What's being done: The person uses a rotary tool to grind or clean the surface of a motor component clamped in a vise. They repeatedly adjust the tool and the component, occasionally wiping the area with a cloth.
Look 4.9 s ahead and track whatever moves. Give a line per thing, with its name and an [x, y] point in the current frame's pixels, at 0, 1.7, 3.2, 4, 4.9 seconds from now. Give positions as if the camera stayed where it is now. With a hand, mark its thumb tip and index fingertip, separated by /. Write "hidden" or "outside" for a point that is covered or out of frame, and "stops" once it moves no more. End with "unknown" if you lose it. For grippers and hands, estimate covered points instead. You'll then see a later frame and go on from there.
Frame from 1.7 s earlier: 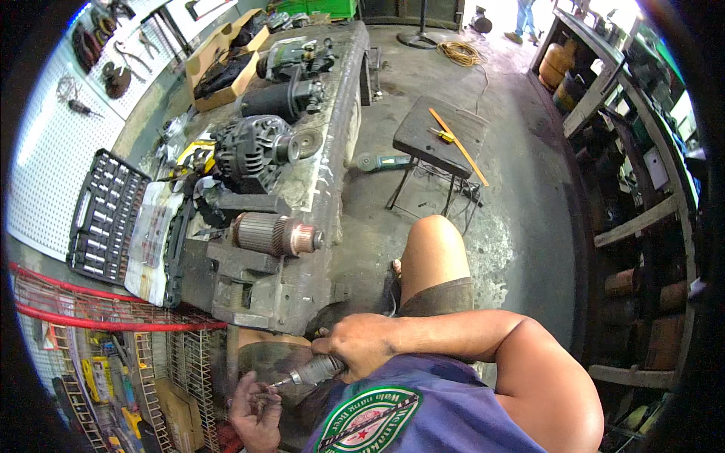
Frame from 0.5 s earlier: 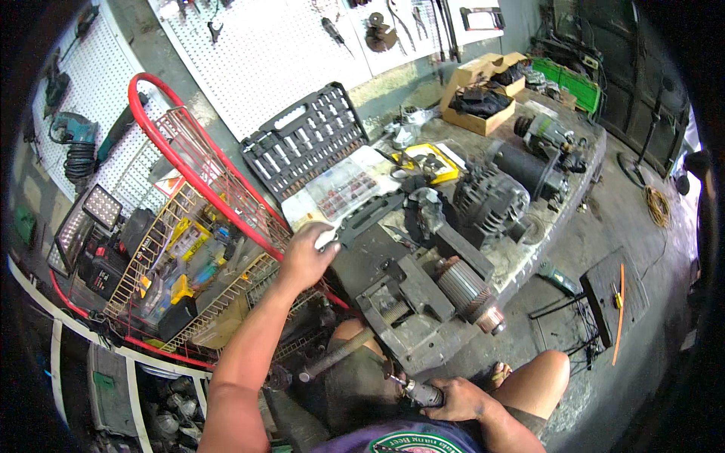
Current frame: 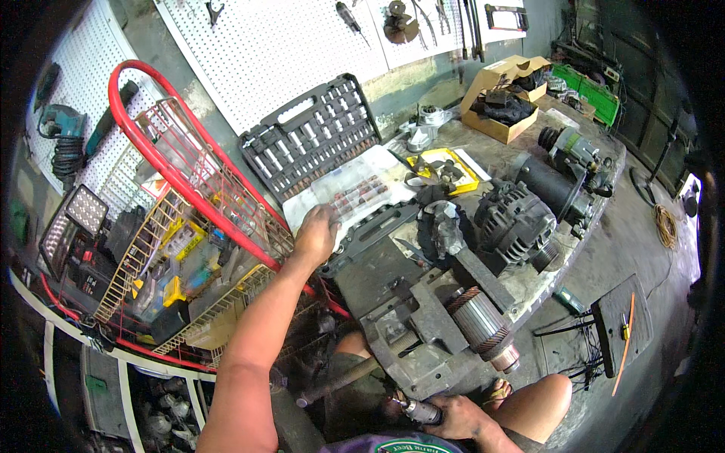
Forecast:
gray rotary tool: [424, 412] [422, 418] [441, 402] [455, 408] [445, 399]
dirty gray and black rag: [443, 226] [443, 226] [452, 231] [414, 183] [414, 226]
stained white foam sheet: [338, 204] [358, 177] [355, 200] stops
clear plastic box of bits: [359, 195] [357, 170] [352, 193] stops
left hand: [337, 225]/[332, 215] [334, 201]/[329, 188] [439, 225]/[449, 220] [396, 181]/[397, 168] [424, 291]/[435, 277]
right hand: [423, 431]/[425, 406] [422, 435]/[424, 410] [423, 423]/[419, 392] [443, 434]/[434, 401] [429, 423]/[423, 389]

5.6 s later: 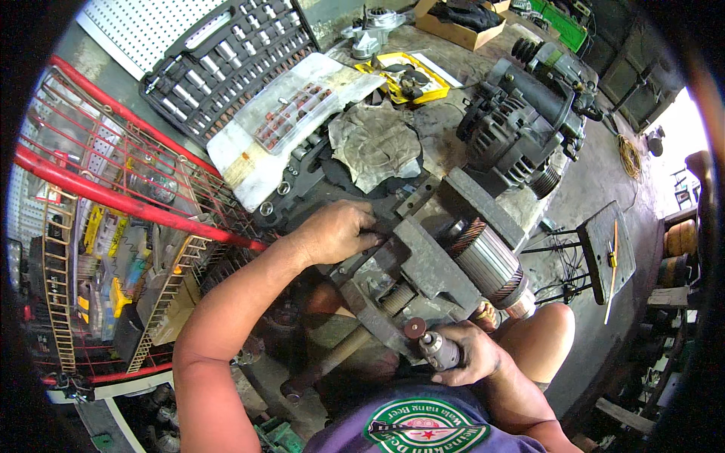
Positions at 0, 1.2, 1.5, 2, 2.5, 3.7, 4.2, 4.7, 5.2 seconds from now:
gray rotary tool: [444, 352] [419, 352] [428, 353] [485, 364] [545, 370] [485, 378] [459, 387] [453, 375] [453, 375]
dirty gray and black rag: [375, 145] [371, 142] [384, 32] [400, 114] stops
left hand: [372, 241]/[372, 229] [338, 161]/[349, 149] [363, 40]/[342, 31] [366, 165]/[353, 117] [401, 394]/[408, 381] [470, 414]/[468, 367] [445, 425]/[450, 388] [435, 407]/[438, 364] [432, 406]/[435, 363]
right hand: [433, 381]/[421, 345] [418, 379]/[413, 345] [424, 378]/[418, 347] [473, 399]/[460, 359] [567, 370]/[555, 337] [517, 356]/[506, 340] [494, 360]/[482, 344] [485, 363]/[479, 328] [493, 359]/[477, 332]

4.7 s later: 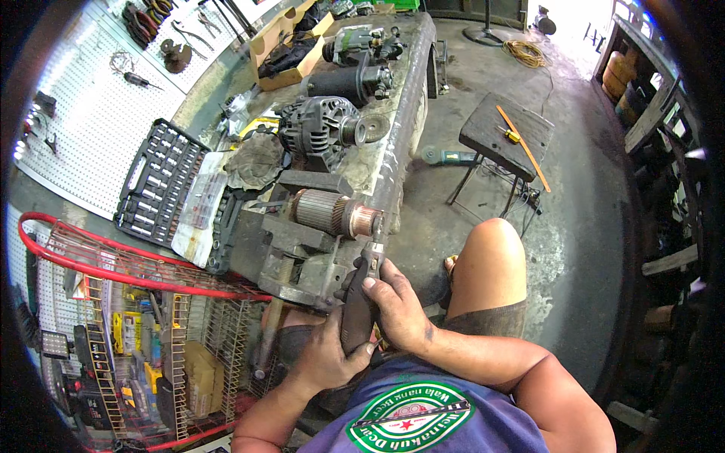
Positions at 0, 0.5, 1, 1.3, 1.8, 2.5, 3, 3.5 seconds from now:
gray rotary tool: [359, 308] [360, 308] [365, 311] [328, 298] [341, 296] [343, 307] [327, 301] [337, 309]
left hand: [370, 346]/[350, 307] [371, 348]/[350, 308] [377, 350]/[355, 308] [329, 335]/[329, 292] [351, 326]/[340, 287] [359, 346]/[333, 304] [327, 341]/[329, 315] [313, 333]/[347, 313]
right hand: [365, 282]/[354, 260] [367, 275]/[354, 264] [373, 267]/[359, 266] [333, 273]/[336, 262] [347, 260]/[349, 263] [345, 277]/[348, 273] [333, 275]/[336, 268] [340, 274]/[348, 273]

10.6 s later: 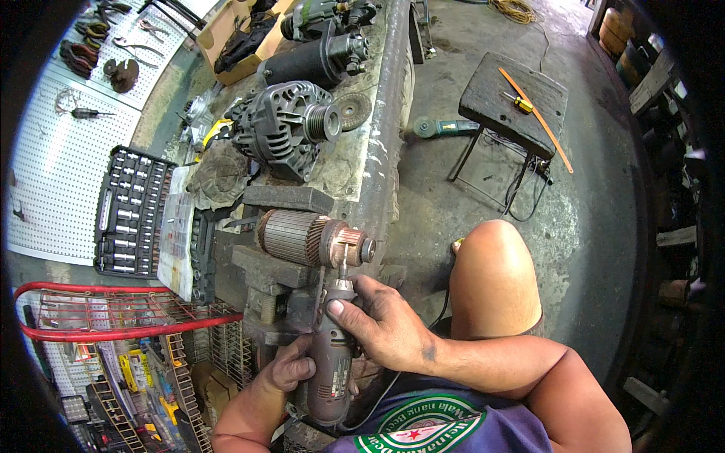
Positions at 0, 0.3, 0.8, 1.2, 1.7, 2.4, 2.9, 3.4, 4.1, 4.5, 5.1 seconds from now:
gray rotary tool: [332, 357] [335, 354] [345, 349] [344, 349] [342, 348] [341, 347] [340, 347] [338, 353] [353, 354] [348, 350] [366, 345]
left hand: [305, 365]/[348, 349] [309, 363]/[351, 343] [326, 361]/[366, 343] [326, 357]/[365, 343] [324, 359]/[364, 340] [321, 359]/[361, 345] [322, 359]/[360, 345] [321, 374]/[362, 348] [341, 384]/[370, 359] [339, 381]/[366, 352] [372, 385]/[363, 340]
right hand: [333, 306]/[342, 304] [336, 302]/[343, 301] [346, 298]/[344, 296] [346, 296]/[344, 290] [341, 296]/[341, 291] [339, 299]/[340, 292] [342, 297]/[340, 291] [336, 312]/[341, 301] [358, 327]/[349, 308] [350, 335]/[342, 310] [360, 341]/[345, 323]

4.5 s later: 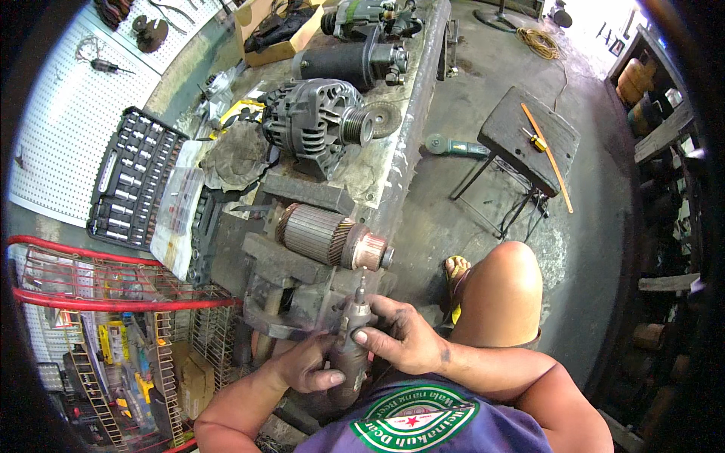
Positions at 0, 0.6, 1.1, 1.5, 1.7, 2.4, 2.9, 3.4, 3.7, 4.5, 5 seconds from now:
gray rotary tool: [350, 353] [365, 349] [367, 371] [362, 374] [364, 364] [371, 351] [372, 352] [373, 356] [373, 389] [368, 404] [404, 401]
left hand: [339, 382]/[364, 356] [365, 388]/[358, 345] [361, 409]/[375, 371] [363, 404]/[370, 371] [362, 406]/[370, 370] [368, 390]/[360, 347] [367, 393]/[372, 351] [364, 394]/[369, 355] [351, 410]/[366, 364] [315, 422]/[328, 378] [395, 424]/[404, 374]
right hand: [357, 338]/[347, 314] [364, 346]/[349, 326] [374, 379]/[359, 343] [374, 381]/[356, 342] [372, 367]/[360, 328] [373, 361]/[361, 320] [376, 366]/[365, 329] [372, 358]/[367, 326] [417, 373]/[429, 361] [434, 394]/[432, 384] [450, 387]/[450, 379]

